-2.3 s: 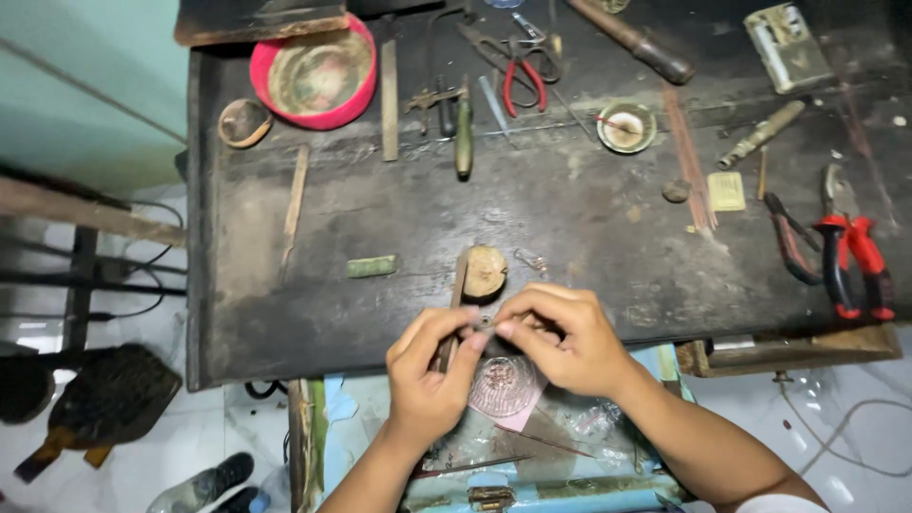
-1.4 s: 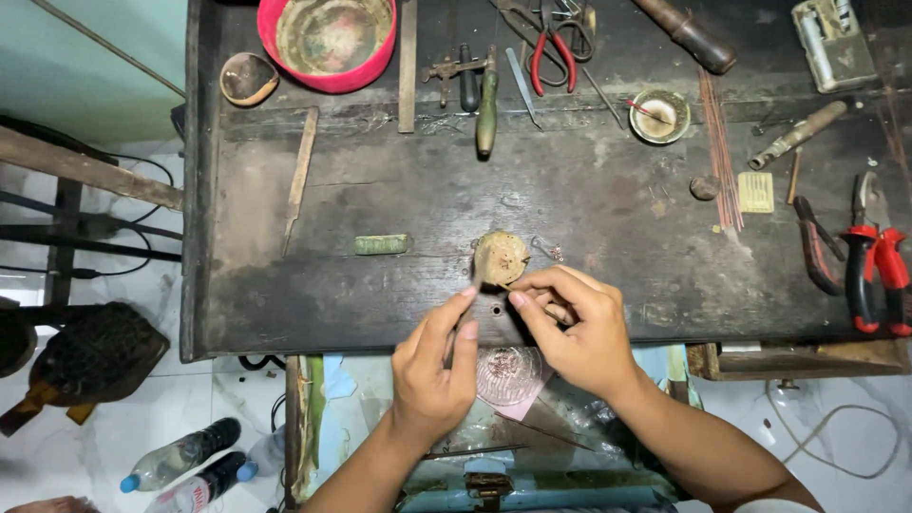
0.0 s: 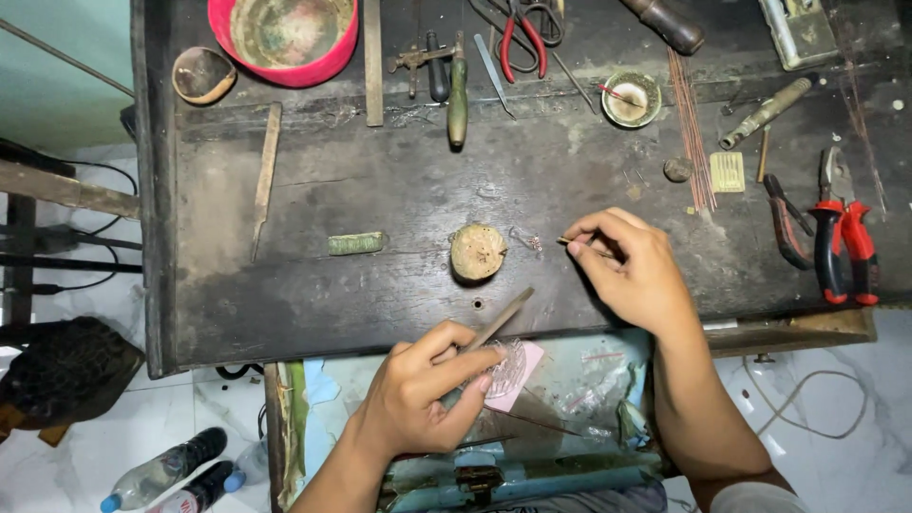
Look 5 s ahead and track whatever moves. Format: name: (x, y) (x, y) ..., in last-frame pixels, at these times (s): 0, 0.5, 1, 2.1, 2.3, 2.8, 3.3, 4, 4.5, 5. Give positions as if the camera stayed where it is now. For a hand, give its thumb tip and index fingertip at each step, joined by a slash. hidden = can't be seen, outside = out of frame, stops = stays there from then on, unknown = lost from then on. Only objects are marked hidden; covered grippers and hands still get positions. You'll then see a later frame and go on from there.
flat metal hand file: (489, 331) (476, 311) (463, 307) (435, 304) (441, 304) (439, 296) (440, 299) (459, 316) (463, 310) (471, 280)
small copper wire piece: (564, 241) (547, 250) (544, 252) (480, 324) (480, 325) (479, 326) (477, 321) (482, 285) stops
left hand: (481, 373)/(500, 352) (477, 355)/(489, 328) (477, 345)/(484, 324) (463, 329)/(468, 319) (468, 329)/(475, 320) (463, 325)/(473, 318) (465, 319)/(475, 315) (445, 346)/(457, 316) (449, 344)/(458, 312) (458, 315)/(469, 284)
right hand: (576, 246)/(567, 242) (561, 255)/(549, 248) (558, 256)/(547, 252) (496, 327)/(493, 322) (492, 329)/(492, 321) (489, 330)/(494, 325) (488, 320)/(485, 320) (493, 288)/(488, 280) stops

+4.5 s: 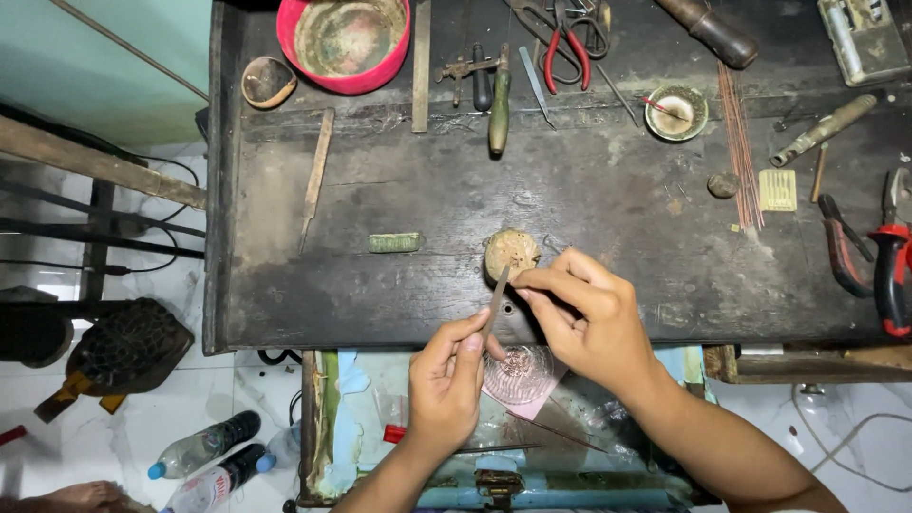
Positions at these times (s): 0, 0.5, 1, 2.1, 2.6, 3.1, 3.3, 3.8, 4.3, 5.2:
flat metal hand file: (493, 311) (502, 282) (501, 277) (493, 287) (485, 293) (499, 275) (501, 270) (480, 306) (472, 299) (479, 292)
small copper wire piece: (513, 285) (513, 286) (510, 286) (513, 284) (515, 280) (514, 281) (515, 283) (513, 335) stops
left hand: (477, 343)/(488, 312) (487, 315)/(500, 286) (485, 289)/(504, 266) (474, 312)/(495, 289) (465, 317)/(487, 292) (477, 302)/(498, 279) (479, 291)/(503, 273) (498, 344)/(502, 331) (494, 339)/(501, 329) (499, 329)/(504, 325)
right hand: (525, 288)/(516, 282) (525, 286)/(515, 280) (525, 286)/(513, 288) (523, 286)/(526, 286) (527, 282)/(531, 285) (525, 283)/(529, 287) (526, 282)/(530, 286) (516, 333)/(516, 334) (513, 341)/(516, 345) (515, 335)/(516, 337)

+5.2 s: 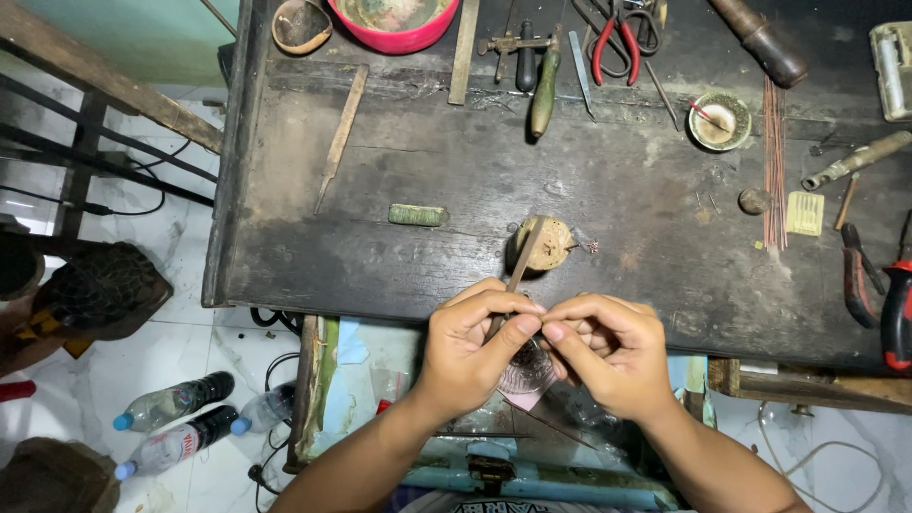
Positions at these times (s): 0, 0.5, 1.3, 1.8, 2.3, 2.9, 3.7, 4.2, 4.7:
flat metal hand file: (517, 276) (518, 296) (534, 276) (532, 277) (535, 272) (522, 290) (518, 269) (525, 297) (521, 288)
small copper wire piece: (542, 319) (543, 277) (543, 278) (543, 276) (543, 275) (543, 275) (547, 299) (556, 339) (552, 332)
left hand: (534, 318)/(540, 314) (496, 323)/(513, 293) (511, 297)/(540, 277) (509, 304)/(537, 281) (511, 298)/(541, 277) (498, 317)/(518, 291) (536, 310)/(543, 282) (545, 342)/(551, 329) (542, 339)/(546, 322)
right hand: (547, 325)/(547, 327) (551, 282)/(553, 286) (553, 278)/(554, 278) (553, 276)/(555, 280) (553, 277)/(555, 281) (550, 278)/(556, 286) (558, 293)/(557, 303) (556, 332)/(551, 338) (553, 339)/(548, 337)

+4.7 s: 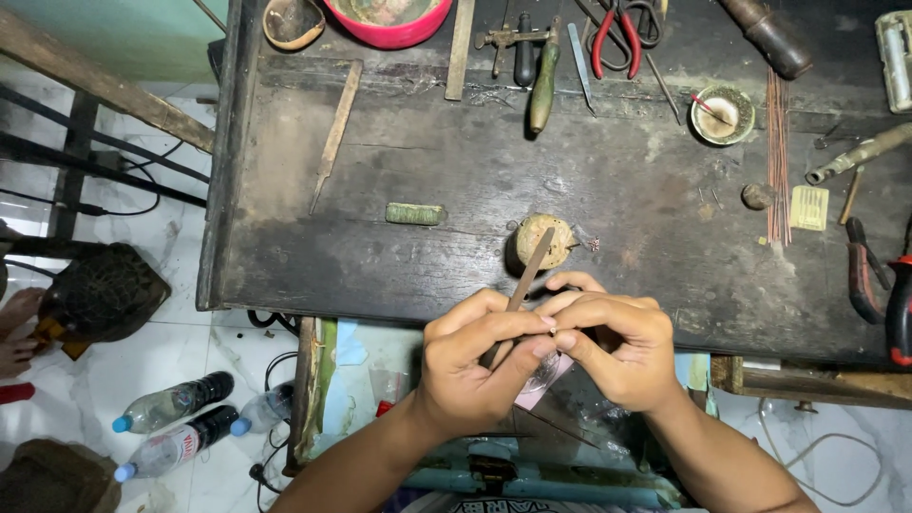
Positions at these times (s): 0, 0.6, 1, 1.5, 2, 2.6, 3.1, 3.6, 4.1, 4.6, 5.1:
flat metal hand file: (523, 288) (518, 283) (517, 283) (513, 280) (502, 272) (518, 274) (524, 298) (524, 297) (541, 263) (534, 288) (532, 289)
small copper wire piece: (554, 332) (552, 326) (551, 321) (552, 317) (540, 315) (556, 273) stops
left hand: (545, 339)/(549, 322) (544, 331)/(546, 317) (543, 330)/(544, 311) (545, 329)/(543, 307) (535, 317)/(531, 310) (496, 307)/(507, 266) (504, 329)/(518, 297) (508, 331)/(522, 301) (525, 302)/(541, 273) (518, 326)/(530, 292) (514, 325)/(529, 296)
right hand: (556, 339)/(551, 337) (556, 332)/(550, 332) (559, 327)/(544, 331) (560, 321)/(546, 333) (549, 328)/(547, 308) (567, 281)/(566, 278) (562, 279)/(557, 270) stops

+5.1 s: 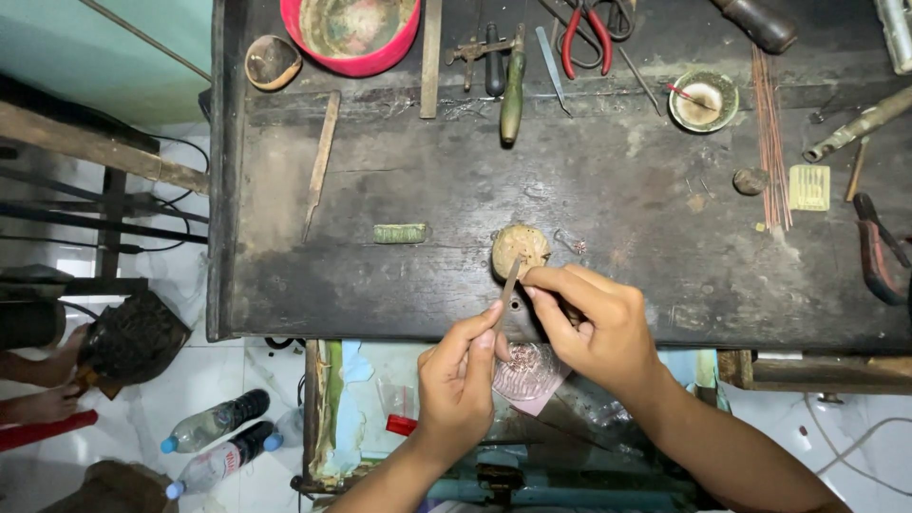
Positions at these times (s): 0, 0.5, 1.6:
flat metal hand file: (504, 301) (511, 273) (480, 311)
small copper wire piece: (522, 284) (521, 284) (520, 344)
left hand: (488, 338)/(503, 308) (496, 307)/(511, 276) (511, 348)/(507, 337)
right hand: (534, 288)/(526, 284) (536, 289)/(525, 285) (531, 348)/(529, 342)

